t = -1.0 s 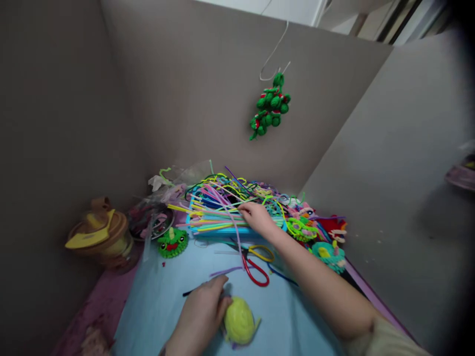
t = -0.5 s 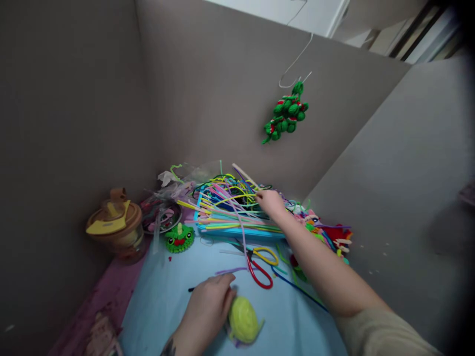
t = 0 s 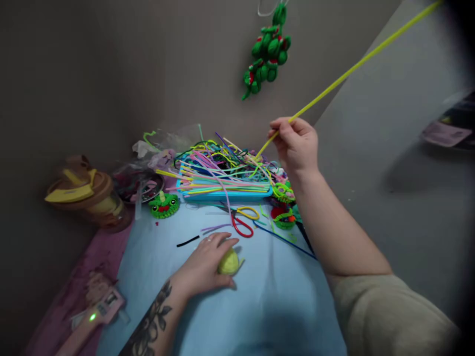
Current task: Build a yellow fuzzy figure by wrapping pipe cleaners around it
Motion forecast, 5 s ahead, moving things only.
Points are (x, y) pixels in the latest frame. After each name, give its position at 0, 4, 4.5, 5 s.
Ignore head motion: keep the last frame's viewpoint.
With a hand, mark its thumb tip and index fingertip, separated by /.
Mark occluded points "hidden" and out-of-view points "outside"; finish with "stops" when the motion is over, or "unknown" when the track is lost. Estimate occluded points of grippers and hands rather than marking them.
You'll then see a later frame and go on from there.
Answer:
yellow fuzzy coiled figure: (229, 262) (214, 241) stops
long yellow pipe cleaner: (345, 76) (281, 241) (279, 240) (284, 239)
right hand: (276, 125)/(267, 126) (248, 247)/(243, 247) (248, 247)/(240, 247) (254, 238)/(245, 230)

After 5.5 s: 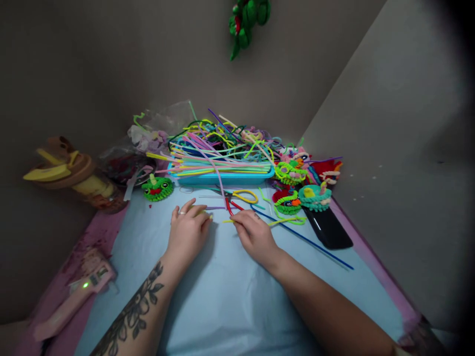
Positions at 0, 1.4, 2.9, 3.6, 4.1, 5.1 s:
yellow fuzzy coiled figure: (193, 212) (217, 222) (217, 219) (216, 224) stops
long yellow pipe cleaner: (272, 223) (260, 224) (261, 227) (261, 226) (262, 228) (265, 228)
left hand: (209, 219)/(213, 220) (217, 224)/(217, 223) (215, 226)/(219, 223) (217, 226)/(216, 230) (219, 231)/(217, 235) (217, 232)/(220, 236)
right hand: (239, 224)/(229, 221) (224, 224)/(219, 228) (224, 223)/(222, 227) (223, 225)/(220, 229) (223, 223)/(221, 230) (220, 228)/(221, 226)

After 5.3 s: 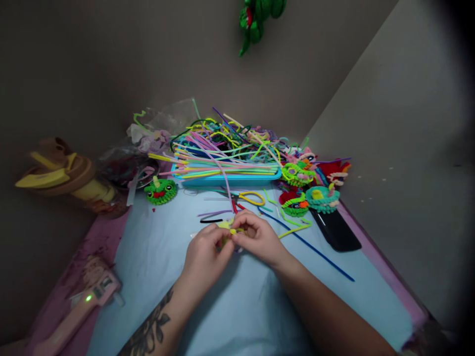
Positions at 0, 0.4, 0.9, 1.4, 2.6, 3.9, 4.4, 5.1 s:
yellow fuzzy coiled figure: (226, 229) (225, 229) (227, 229) (230, 234) (229, 245) (230, 223) (231, 231) (226, 218)
left hand: (231, 239)/(234, 242) (228, 238)/(229, 243) (229, 239)/(230, 243) (231, 239)/(235, 232) (224, 236)/(229, 238) (239, 244)/(246, 229) (237, 240)/(234, 221) (227, 234)/(233, 226)
right hand: (232, 236)/(234, 231) (232, 236)/(235, 232) (234, 233)/(235, 232) (239, 230)/(237, 235) (235, 236)/(231, 241) (243, 219)/(243, 226) (239, 225)/(242, 232) (234, 229)/(236, 234)

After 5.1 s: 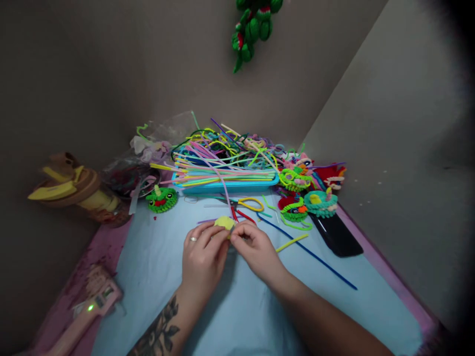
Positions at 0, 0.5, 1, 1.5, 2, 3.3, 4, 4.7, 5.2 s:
long yellow pipe cleaner: (280, 249) (275, 247) (280, 247) (279, 244) (277, 243) (281, 241) stops
left hand: (226, 240)/(230, 232) (223, 240)/(228, 233) (226, 240)/(229, 240) (227, 241)/(227, 244) (228, 243)/(230, 240) (221, 234)/(211, 217) (217, 226)/(213, 218) (224, 231)/(212, 215) (223, 234)/(208, 213)
right hand: (232, 235)/(234, 241) (231, 241)/(230, 247) (234, 239)/(236, 246) (233, 242)/(231, 245) (237, 239)/(236, 245) (237, 235)/(238, 238) (238, 231)/(243, 235) stops

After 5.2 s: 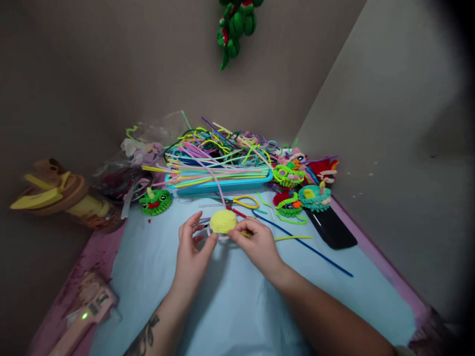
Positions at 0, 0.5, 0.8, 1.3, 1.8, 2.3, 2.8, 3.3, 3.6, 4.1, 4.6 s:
yellow fuzzy coiled figure: (223, 222) (222, 225) (221, 227) (219, 224) (219, 223) (221, 224) (220, 226) (219, 227) (205, 219) (192, 214) (209, 223)
long yellow pipe cleaner: (278, 239) (275, 239) (274, 240) (275, 240) (280, 241) (279, 242) (277, 242) (277, 242) (251, 229) (243, 212) (262, 215)
left hand: (217, 234)/(201, 213) (219, 239)/(215, 222) (218, 238)/(214, 223) (220, 237)/(215, 222) (218, 237)/(214, 224) (220, 238)/(216, 225) (219, 238)/(216, 227) (221, 238)/(217, 227) (204, 227)/(197, 217) (187, 223)/(183, 212) (205, 231)/(201, 218)
right hand: (231, 231)/(236, 236) (228, 235)/(232, 240) (227, 236)/(232, 242) (229, 234)/(231, 236) (230, 231)/(236, 233) (229, 234)/(235, 238) (227, 235)/(234, 240) (227, 235)/(232, 240) (238, 227)/(233, 226) (260, 209)/(255, 210) (264, 219)/(263, 220)

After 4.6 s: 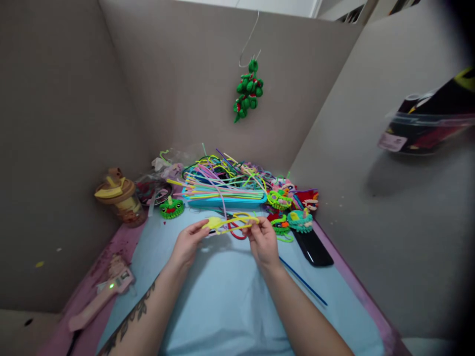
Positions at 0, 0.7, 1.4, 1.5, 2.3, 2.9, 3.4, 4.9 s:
yellow fuzzy coiled figure: (215, 224) (219, 228) (219, 227) (219, 226) (215, 222) (223, 230) (215, 225) (218, 226)
long yellow pipe cleaner: (252, 221) (244, 223) (246, 224) (243, 225) (225, 231) (216, 244) (223, 228) (240, 268)
left hand: (212, 228)/(209, 221) (213, 234)/(213, 225) (214, 233)/(212, 224) (214, 233)/(212, 224) (211, 229)/(208, 221) (219, 235)/(217, 228) (215, 230)/(211, 224) (221, 237)/(219, 231)
right hand: (253, 223)/(253, 225) (240, 228)/(242, 228) (246, 225)/(249, 226) (240, 229)/(243, 229) (235, 239)/(236, 229) (232, 238)/(233, 237) (233, 246)/(238, 232) (228, 235)/(229, 236)

